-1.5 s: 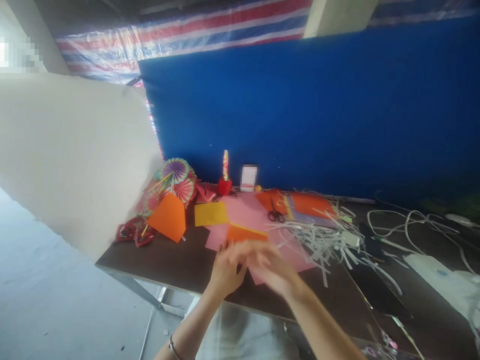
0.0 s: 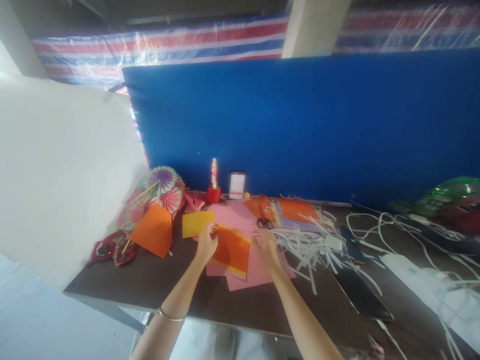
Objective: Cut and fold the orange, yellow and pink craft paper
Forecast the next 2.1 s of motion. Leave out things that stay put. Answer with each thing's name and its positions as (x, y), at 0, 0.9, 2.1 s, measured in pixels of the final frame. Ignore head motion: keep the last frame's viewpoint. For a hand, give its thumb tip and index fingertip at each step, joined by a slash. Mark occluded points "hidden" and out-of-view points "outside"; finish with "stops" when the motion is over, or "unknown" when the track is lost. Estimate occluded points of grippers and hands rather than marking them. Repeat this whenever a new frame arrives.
orange paper with yellow edges: (231, 250) (211, 228) (211, 228)
plain orange paper sheet: (154, 230) (150, 229) (244, 236)
left hand: (218, 231)/(219, 226) (175, 219)/(167, 209) (197, 222)/(190, 218)
right hand: (254, 236)/(254, 232) (263, 237)/(260, 228) (265, 235)/(265, 227)

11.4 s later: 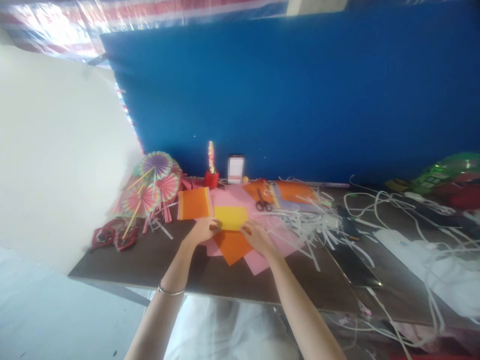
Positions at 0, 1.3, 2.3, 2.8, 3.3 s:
plain orange paper sheet: (233, 246) (233, 246) (226, 238) (226, 233) (223, 234)
yellow paper sheet: (230, 218) (224, 205) (209, 198) (209, 200) (214, 198)
left hand: (221, 229)/(222, 232) (202, 209)/(203, 205) (217, 222)/(207, 205) (212, 218)/(207, 206) (210, 219)/(211, 207)
right hand: (242, 228)/(240, 232) (257, 216)/(258, 208) (242, 226)/(240, 220) (260, 224)/(254, 220) (250, 225)/(243, 221)

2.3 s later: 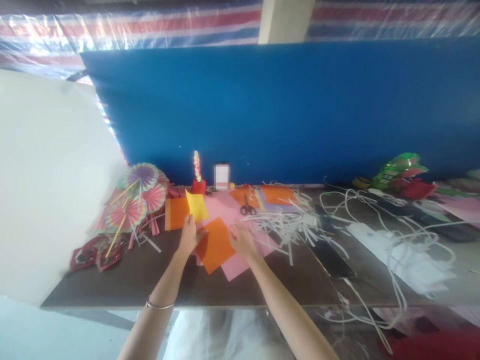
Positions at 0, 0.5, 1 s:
right hand: (230, 231)/(228, 226) (247, 228)/(241, 224) (237, 230)/(230, 227)

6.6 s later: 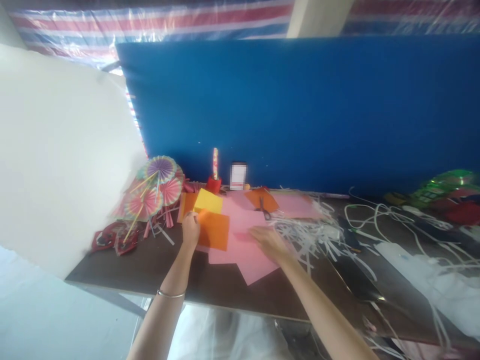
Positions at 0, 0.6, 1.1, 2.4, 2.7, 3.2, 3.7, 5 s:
small pink paper sheet: (283, 214) (239, 229) (239, 229) (238, 231) (238, 231) (242, 230) (243, 231) (243, 220)
left hand: (195, 217)/(200, 215) (228, 238)/(233, 239) (226, 240)/(230, 241) (223, 234)/(222, 237) (225, 235)/(229, 232) (236, 250)/(243, 238) (242, 253)/(244, 239) (238, 235)/(241, 237)

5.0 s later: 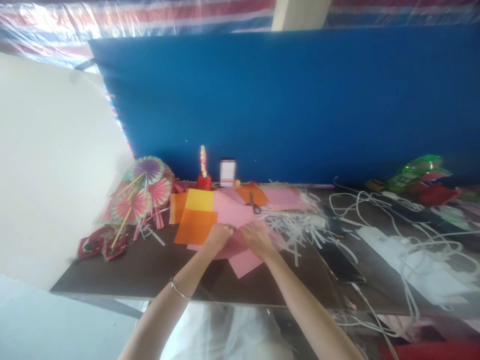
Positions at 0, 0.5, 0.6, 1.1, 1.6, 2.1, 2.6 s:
small pink paper sheet: (234, 215) (230, 209) (229, 208) (229, 210) (229, 209) (228, 209) (233, 203)
left hand: (230, 231)/(233, 232) (225, 227)/(230, 225) (223, 226)/(227, 224) (223, 225)/(227, 225) (221, 212)/(220, 213) stops
right hand: (243, 231)/(240, 232) (237, 225)/(230, 225) (236, 223)/(230, 223) (242, 223)/(234, 223) (247, 222)/(237, 218) (249, 212)/(243, 213) (249, 216)/(249, 209)

